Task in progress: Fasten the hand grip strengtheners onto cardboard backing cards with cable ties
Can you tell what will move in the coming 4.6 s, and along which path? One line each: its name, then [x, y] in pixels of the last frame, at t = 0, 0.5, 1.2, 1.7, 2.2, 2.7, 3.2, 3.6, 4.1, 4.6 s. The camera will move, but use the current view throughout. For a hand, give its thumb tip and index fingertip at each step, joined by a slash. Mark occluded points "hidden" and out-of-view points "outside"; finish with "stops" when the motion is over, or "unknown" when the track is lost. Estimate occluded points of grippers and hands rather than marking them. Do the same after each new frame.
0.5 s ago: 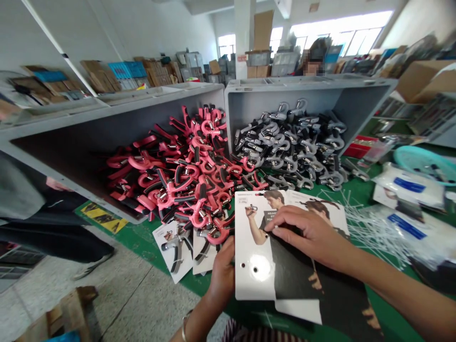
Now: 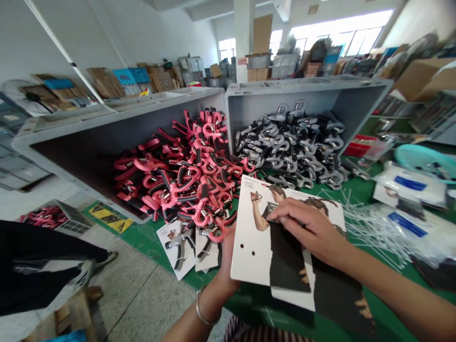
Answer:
printed cardboard backing card: [271, 236] [273, 234] [281, 230] [292, 232] [292, 232] [298, 247] [292, 253] stops
white cable tie: [266, 221] [268, 224] [275, 228] hidden hidden hidden hidden hidden hidden hidden
white cable tie: hidden hidden hidden [380, 201] [345, 215] [337, 206] [301, 228] [265, 221] [261, 225] hidden
right hand: [283, 218]/[271, 221] [275, 225]/[270, 227] [354, 241]/[351, 240] [370, 203]/[363, 199] [307, 205]/[297, 206] [296, 202]/[290, 203] [277, 215]/[275, 218] [272, 218]/[267, 220] [270, 225]/[263, 226] [267, 237]/[264, 232]

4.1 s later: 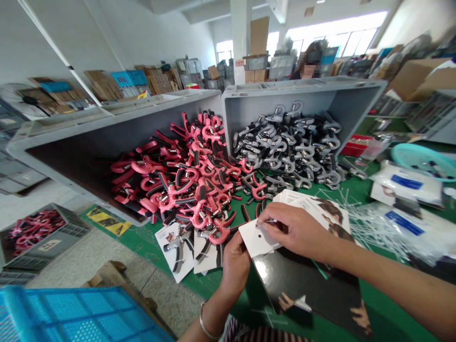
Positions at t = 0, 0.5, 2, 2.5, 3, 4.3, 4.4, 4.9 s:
printed cardboard backing card: [291, 258] [289, 258] [318, 256] stops
pink and black hand grip strengthener: hidden hidden hidden [250, 180] [245, 162] [311, 235] [313, 239] [311, 232]
white cable tie: [259, 226] hidden [329, 288] stops
left hand: [262, 242]/[260, 230] [262, 241]/[254, 229] [265, 192]/[269, 190] [269, 191]/[269, 185] [246, 169]/[243, 168] [280, 227]/[276, 220] [278, 221]/[278, 215] [294, 225]/[299, 214]
right hand: [268, 227]/[260, 228] [265, 238]/[262, 234] unknown

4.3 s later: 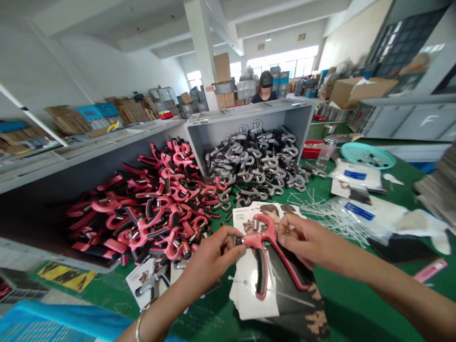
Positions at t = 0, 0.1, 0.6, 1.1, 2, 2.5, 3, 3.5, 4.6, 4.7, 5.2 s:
pink and black hand grip strengthener: [267, 245] [268, 248] [267, 241] [266, 252] [268, 243] [268, 266] [266, 240] [266, 262] stops
left hand: [241, 243]/[240, 236] [238, 238]/[240, 231] [251, 239]/[256, 226] [250, 244]/[255, 236] [250, 240]/[253, 232] [252, 236]/[258, 232] [252, 240]/[256, 231] [249, 238]/[258, 231] [258, 242]/[261, 242] [260, 242]/[262, 243] [261, 253]/[267, 253]
right hand: [278, 238]/[283, 242] [284, 250]/[287, 252] [283, 253]/[270, 226] [284, 266]/[272, 243] [282, 244]/[271, 212] [294, 294]/[276, 261] [278, 243]/[265, 217] [284, 279]/[273, 258] [265, 249]/[267, 259] [265, 255]/[267, 264] [265, 250]/[267, 261]

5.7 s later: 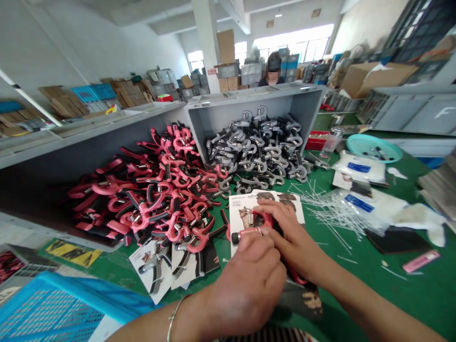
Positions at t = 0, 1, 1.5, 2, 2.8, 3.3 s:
white cable tie: [266, 277] [250, 271] [260, 259] [265, 260] [259, 259] [266, 263]
left hand: [283, 272]/[283, 273] [237, 264]/[243, 264] [252, 259]/[251, 254] [256, 261]/[254, 247] [250, 262]/[256, 241] [252, 270]/[254, 250]
right hand: [265, 225]/[256, 213] [264, 274]/[260, 280] [269, 261]/[272, 266] [273, 258]/[277, 268] [264, 262]/[266, 271] [283, 261]/[285, 268]

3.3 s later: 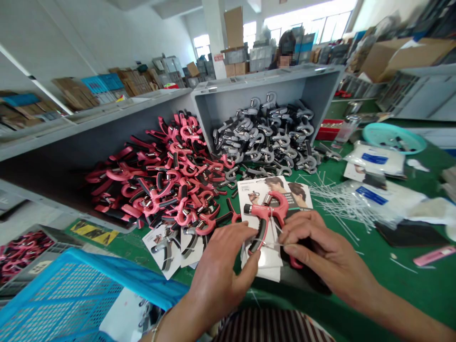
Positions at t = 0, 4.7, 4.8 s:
yellow and black cutting pliers: hidden [315, 167] [330, 161]
white cable tie: [271, 244] hidden [262, 234]
right hand: [288, 243]/[289, 250] [322, 168]/[322, 166] [341, 161]/[342, 157]

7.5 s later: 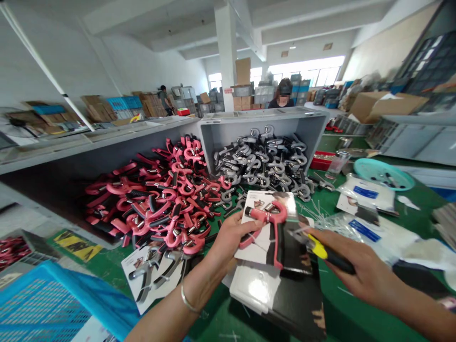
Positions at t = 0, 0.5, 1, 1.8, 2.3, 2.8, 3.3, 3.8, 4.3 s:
printed cardboard backing card: [271, 229] [236, 184] [241, 193] [189, 266] stops
printed cardboard backing card: [278, 277] [278, 277] [278, 277] [278, 277] [281, 252] [255, 237] [236, 238] [234, 243] [246, 248]
pink and black hand grip strengthener: [267, 222] [243, 189] [243, 194] [193, 262] stops
yellow and black cutting pliers: [316, 247] [284, 234] [270, 238] [321, 294] [315, 297] stops
white cable tie: [256, 240] [262, 210] [255, 216] [215, 257] [193, 280] hidden hidden hidden hidden
white cable tie: hidden hidden hidden hidden hidden [354, 219] [277, 202] [237, 207] [250, 217]
left hand: [263, 221]/[260, 213] [241, 198]/[223, 186] [239, 202]/[226, 189] [203, 253]/[199, 233] [252, 242]/[244, 226] [233, 231]/[233, 219] [225, 240]/[223, 227] [222, 245]/[223, 231] [230, 216]/[236, 213]
right hand: [325, 259]/[308, 230] [287, 244]/[281, 212] [287, 243]/[274, 225] [316, 290]/[315, 275] [337, 254]/[338, 257] [353, 214]/[352, 218] [268, 207]/[271, 208] [238, 210]/[242, 216] [244, 213]/[240, 213]

